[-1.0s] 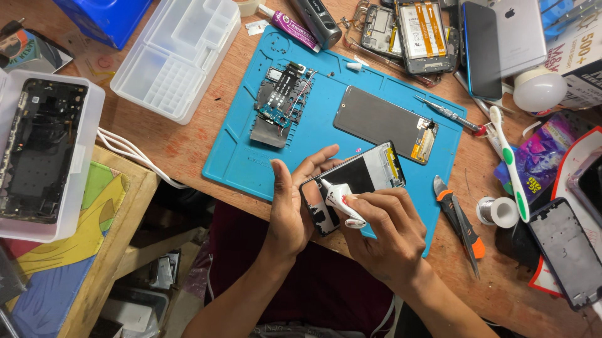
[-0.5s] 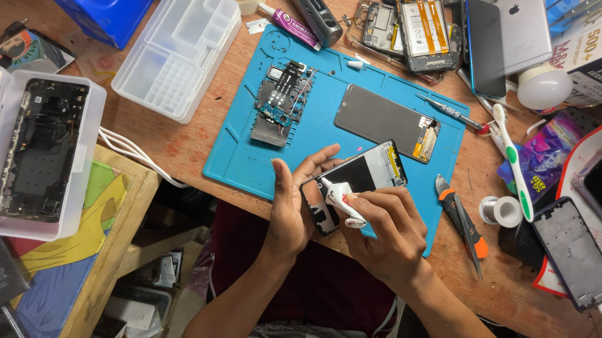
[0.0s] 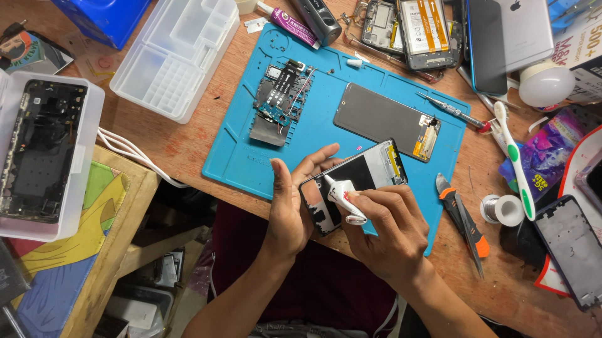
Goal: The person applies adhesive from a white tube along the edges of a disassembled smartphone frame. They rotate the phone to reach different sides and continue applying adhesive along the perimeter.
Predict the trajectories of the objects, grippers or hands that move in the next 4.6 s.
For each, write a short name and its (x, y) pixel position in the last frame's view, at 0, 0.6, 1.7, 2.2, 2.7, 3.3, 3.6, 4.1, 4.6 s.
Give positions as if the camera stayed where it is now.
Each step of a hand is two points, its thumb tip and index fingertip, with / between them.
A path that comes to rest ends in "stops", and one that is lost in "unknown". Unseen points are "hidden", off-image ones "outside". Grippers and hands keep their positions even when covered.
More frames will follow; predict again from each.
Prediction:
white adhesive tube: (344, 197) (345, 196) (346, 197) (347, 196) (352, 195) (354, 194) (359, 190) (363, 187) (363, 187)
right hand: (343, 208)/(351, 193) (343, 207)/(352, 194) (345, 206)/(354, 194) (347, 207)/(356, 194) (348, 204)/(358, 193) (352, 204)/(362, 191) (356, 199)/(365, 188) (359, 196)/(370, 186) (360, 196)/(371, 186)

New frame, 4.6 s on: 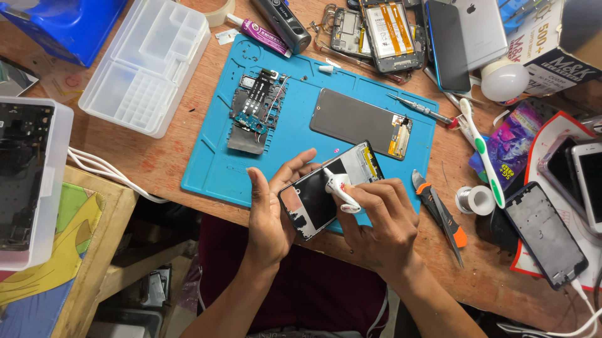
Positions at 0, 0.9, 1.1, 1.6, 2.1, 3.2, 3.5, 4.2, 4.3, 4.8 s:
white adhesive tube: (340, 189) (343, 187) (344, 187) (344, 187) (347, 184) (353, 179) (362, 174) (383, 176) (379, 176) (365, 174)
left hand: (246, 175)/(314, 155) (247, 174)/(315, 155) (247, 175)/(315, 156) (247, 175)/(314, 155) (248, 174)/(315, 156) (246, 174)/(313, 156) (246, 175)/(313, 156) (256, 172)/(318, 166) stops
right hand: (337, 198)/(347, 187) (340, 196)/(349, 186) (340, 195)/(350, 185) (341, 195)/(351, 186) (344, 193)/(354, 183) (349, 186)/(359, 179) (356, 182)/(368, 175) (375, 186)/(394, 178) (372, 185)/(390, 177) (363, 185)/(377, 177)

